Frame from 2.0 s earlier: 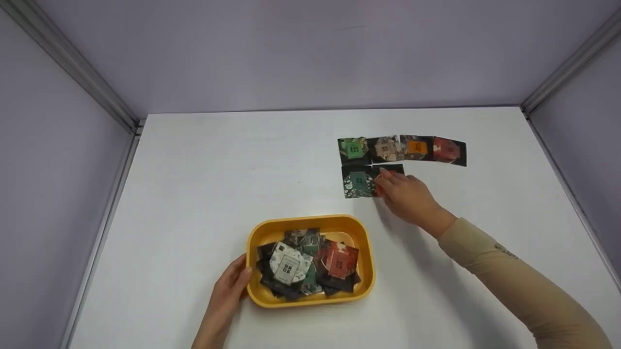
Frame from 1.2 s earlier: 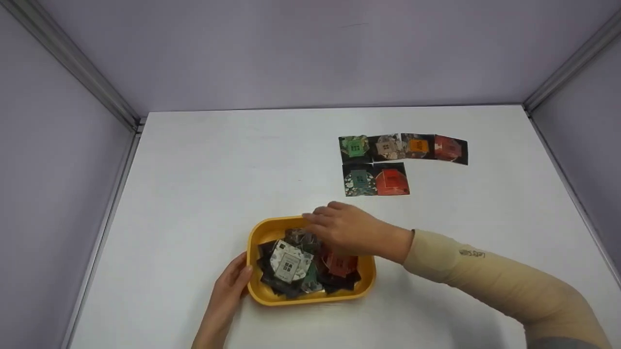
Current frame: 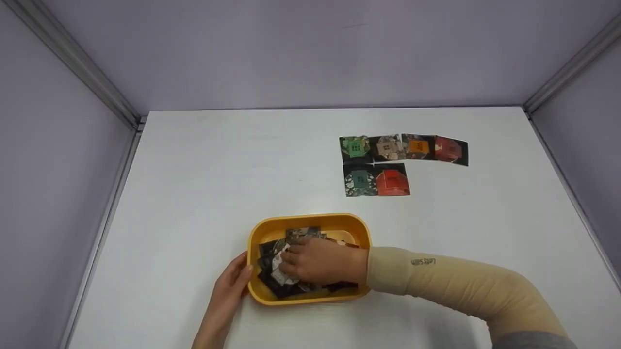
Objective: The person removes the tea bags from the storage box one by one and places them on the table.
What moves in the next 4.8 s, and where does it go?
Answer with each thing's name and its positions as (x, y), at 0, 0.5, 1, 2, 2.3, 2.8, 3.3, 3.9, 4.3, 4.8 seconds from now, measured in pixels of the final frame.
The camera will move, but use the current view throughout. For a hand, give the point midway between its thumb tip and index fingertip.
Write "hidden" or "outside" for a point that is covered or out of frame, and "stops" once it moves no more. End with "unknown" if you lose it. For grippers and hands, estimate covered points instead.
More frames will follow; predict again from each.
white and black tea bag: (284, 268) (290, 275) (300, 278) (358, 231) (380, 210) (412, 181) (418, 182) stops
right hand: (289, 267) (295, 276) (304, 275) (367, 228) (391, 207) (424, 182) (429, 179) (423, 189) stops

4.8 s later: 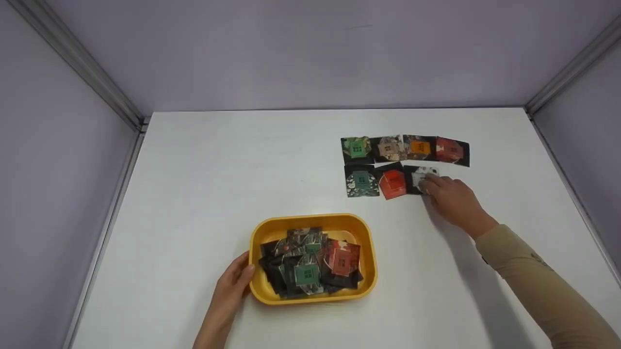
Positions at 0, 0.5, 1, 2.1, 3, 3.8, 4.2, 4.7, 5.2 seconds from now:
dark green tea bag: (306, 274) (306, 274) (306, 274) (306, 274) (302, 281) (301, 280) (301, 278) (314, 267) (350, 240)
right hand: (424, 188) (404, 197) (372, 204) (291, 265) (300, 281) (300, 282) (299, 279) (317, 268) (354, 241)

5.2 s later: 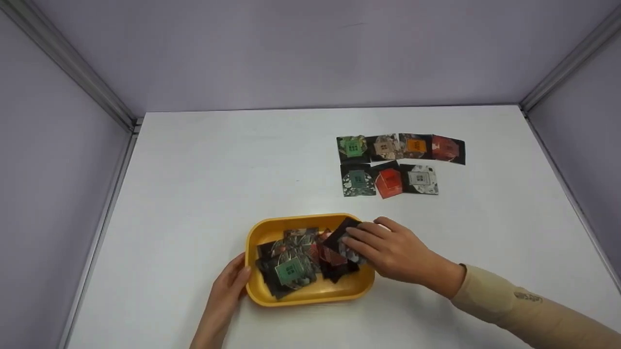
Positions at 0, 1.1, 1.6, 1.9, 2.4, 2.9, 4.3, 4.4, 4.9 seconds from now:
dark green tea bag: (346, 240) (427, 198) (451, 186) (454, 183) (447, 181) (450, 179) stops
right hand: (351, 242) (430, 201) (454, 188) (456, 185) (447, 184) (448, 183) (399, 212) (392, 215) (355, 233)

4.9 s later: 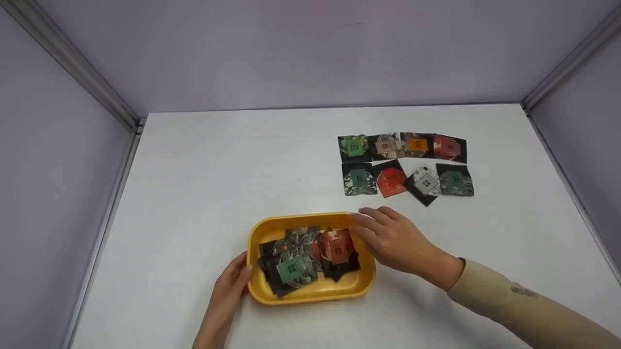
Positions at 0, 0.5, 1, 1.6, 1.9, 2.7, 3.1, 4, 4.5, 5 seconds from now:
green tea bag: (292, 269) (292, 269) (287, 272) (287, 272) (286, 272) (297, 269) (302, 268) (350, 232) (374, 207) (377, 208)
right hand: (356, 231) (321, 262) (296, 277) unknown

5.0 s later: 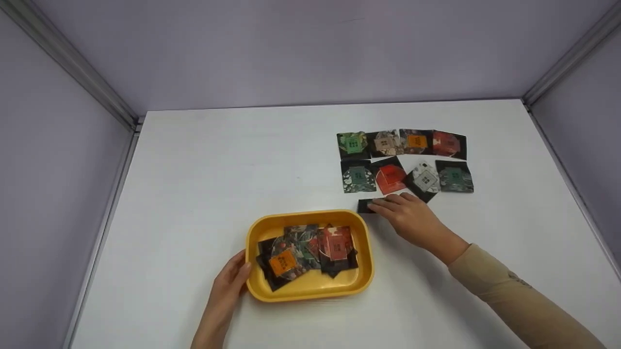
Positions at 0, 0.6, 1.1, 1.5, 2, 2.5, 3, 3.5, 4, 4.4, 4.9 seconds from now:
orange tea bag: (283, 263) (283, 263) (283, 263) (283, 263) (283, 263) (283, 263) (277, 265) (277, 264) (276, 266) (289, 264) (309, 261)
right hand: (376, 208) (371, 218) (371, 218) (363, 213) (324, 232) (287, 264) (282, 268) (280, 273) (277, 273) (288, 275) (311, 262)

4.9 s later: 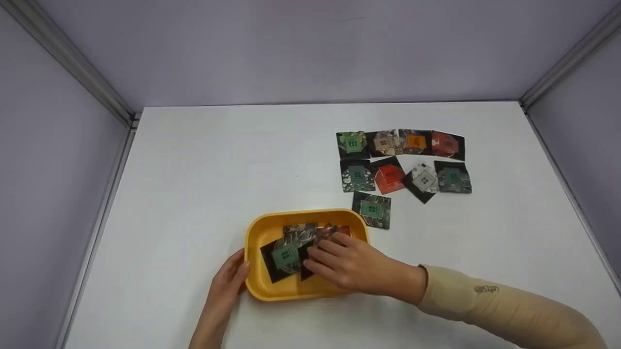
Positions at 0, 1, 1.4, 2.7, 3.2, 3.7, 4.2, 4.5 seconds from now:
orange tea bag: (310, 260) (402, 219) (408, 212) stops
right hand: (311, 261) (397, 225) (400, 217) (390, 228) (348, 240) (300, 254) (273, 261) (277, 262)

